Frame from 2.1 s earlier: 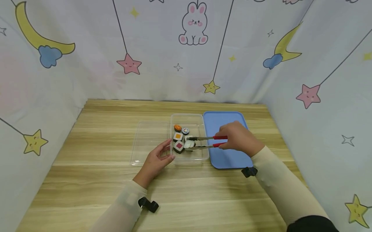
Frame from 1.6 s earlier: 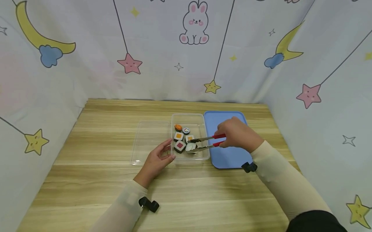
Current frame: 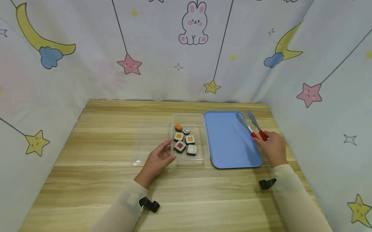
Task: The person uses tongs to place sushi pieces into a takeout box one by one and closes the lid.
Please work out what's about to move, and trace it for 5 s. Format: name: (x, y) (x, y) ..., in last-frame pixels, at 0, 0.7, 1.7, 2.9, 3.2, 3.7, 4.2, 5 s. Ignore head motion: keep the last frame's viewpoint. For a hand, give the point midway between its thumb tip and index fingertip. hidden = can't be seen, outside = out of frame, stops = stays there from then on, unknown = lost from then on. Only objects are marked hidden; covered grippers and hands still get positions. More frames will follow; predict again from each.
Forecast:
metal tongs with red handles: (257, 131) (263, 139) stops
clear plastic box lid: (152, 143) (152, 143) (152, 143) (152, 143) (152, 143) (148, 143) (143, 139) (146, 137)
left hand: (172, 147) (172, 147) (164, 143) (144, 138) (143, 138) (131, 134) (124, 134) (130, 135)
right hand: (253, 135) (257, 143) (245, 130) (150, 152) (151, 148) (148, 148) (153, 137) (159, 134)

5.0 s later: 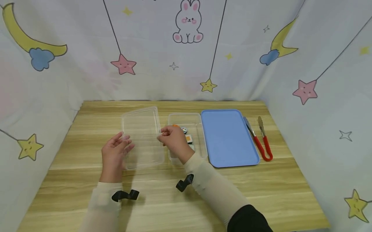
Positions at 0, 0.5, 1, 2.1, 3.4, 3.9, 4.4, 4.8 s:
clear plastic box lid: (142, 138) (150, 131) (159, 122) (171, 113) (179, 123) (180, 127) (182, 129) (182, 129)
left hand: (126, 136) (131, 129) (141, 119) (151, 121) (156, 119) (159, 120) stops
right hand: (156, 135) (164, 129) (175, 121) (188, 118) (194, 121) (194, 121) (196, 120) (196, 124)

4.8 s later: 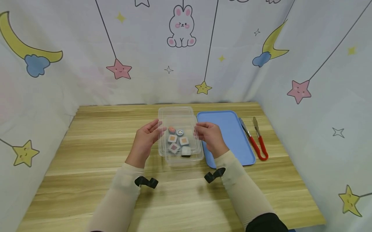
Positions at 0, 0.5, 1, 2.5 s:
clear plastic box lid: (178, 131) (181, 134) (183, 137) (182, 138)
left hand: (158, 124) (163, 129) (164, 132) (175, 135)
right hand: (192, 125) (194, 129) (194, 132) (178, 136)

